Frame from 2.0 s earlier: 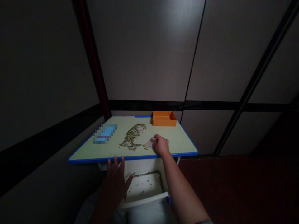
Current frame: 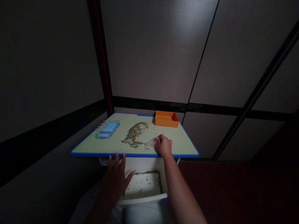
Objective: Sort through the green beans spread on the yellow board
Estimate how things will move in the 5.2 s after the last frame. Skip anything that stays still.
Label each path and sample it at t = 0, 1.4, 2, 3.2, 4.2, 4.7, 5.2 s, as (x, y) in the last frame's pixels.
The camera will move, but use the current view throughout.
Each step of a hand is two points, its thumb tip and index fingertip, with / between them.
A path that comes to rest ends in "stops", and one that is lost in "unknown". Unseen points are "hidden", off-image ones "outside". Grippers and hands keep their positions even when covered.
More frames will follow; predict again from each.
small translucent plastic scraper: (152, 142) (153, 141) (152, 142) (149, 145) (148, 145) (146, 143) (144, 146)
right hand: (158, 139)/(157, 140) (158, 137)/(158, 138) (157, 138)/(155, 139) (154, 140)/(153, 142) (153, 140)/(151, 141) (149, 140)/(148, 141) (148, 141)/(148, 142)

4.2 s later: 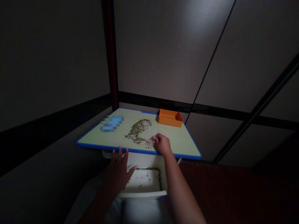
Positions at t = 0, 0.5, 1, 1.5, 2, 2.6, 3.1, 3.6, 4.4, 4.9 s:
small translucent plastic scraper: (150, 142) (148, 140) (146, 143) (147, 145) (148, 146) (148, 146) (147, 143) (145, 145) (151, 141) (153, 142)
right hand: (155, 138)/(153, 139) (152, 138)/(151, 138) (151, 139)/(150, 140) (152, 140)/(151, 141) (153, 141)/(151, 141) (153, 141)/(151, 142) (153, 139)/(151, 140) (149, 141)/(147, 143) (158, 137)/(156, 138) (159, 139)/(157, 139)

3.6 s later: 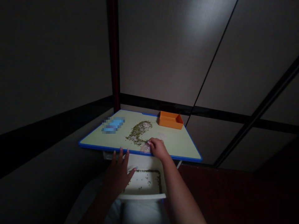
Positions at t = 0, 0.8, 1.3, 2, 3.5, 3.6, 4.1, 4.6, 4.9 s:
small translucent plastic scraper: (145, 147) (152, 143) (153, 145) (155, 143) (151, 145) stops
right hand: (150, 143)/(148, 145) (158, 140)/(156, 141) (160, 141)/(158, 141) (161, 139)/(160, 140) (157, 142)/(155, 142) (157, 142)/(156, 142) (156, 142)/(154, 142) stops

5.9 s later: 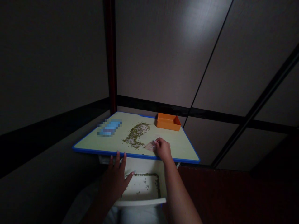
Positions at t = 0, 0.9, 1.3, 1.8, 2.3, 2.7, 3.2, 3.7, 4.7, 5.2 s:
right hand: (156, 142)/(155, 144) (159, 141)/(158, 142) (159, 142)/(158, 143) (161, 140)/(161, 143) (159, 139)/(158, 141) (159, 142)/(158, 144) (158, 143)/(156, 144) (157, 142)/(156, 144) (159, 141)/(158, 143) (156, 142)/(155, 144)

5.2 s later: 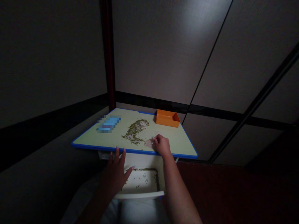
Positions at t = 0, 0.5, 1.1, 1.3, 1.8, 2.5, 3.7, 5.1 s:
small translucent plastic scraper: (149, 142) (150, 142) (155, 140) (156, 140) (154, 140) (150, 143) (154, 138) (149, 140)
right hand: (155, 139)/(154, 140) (156, 138)/(156, 140) (161, 136)/(160, 138) (162, 137)/(161, 138) (160, 136)/(159, 138) (155, 138)/(154, 140) (160, 135)/(159, 138) (155, 136)/(153, 137)

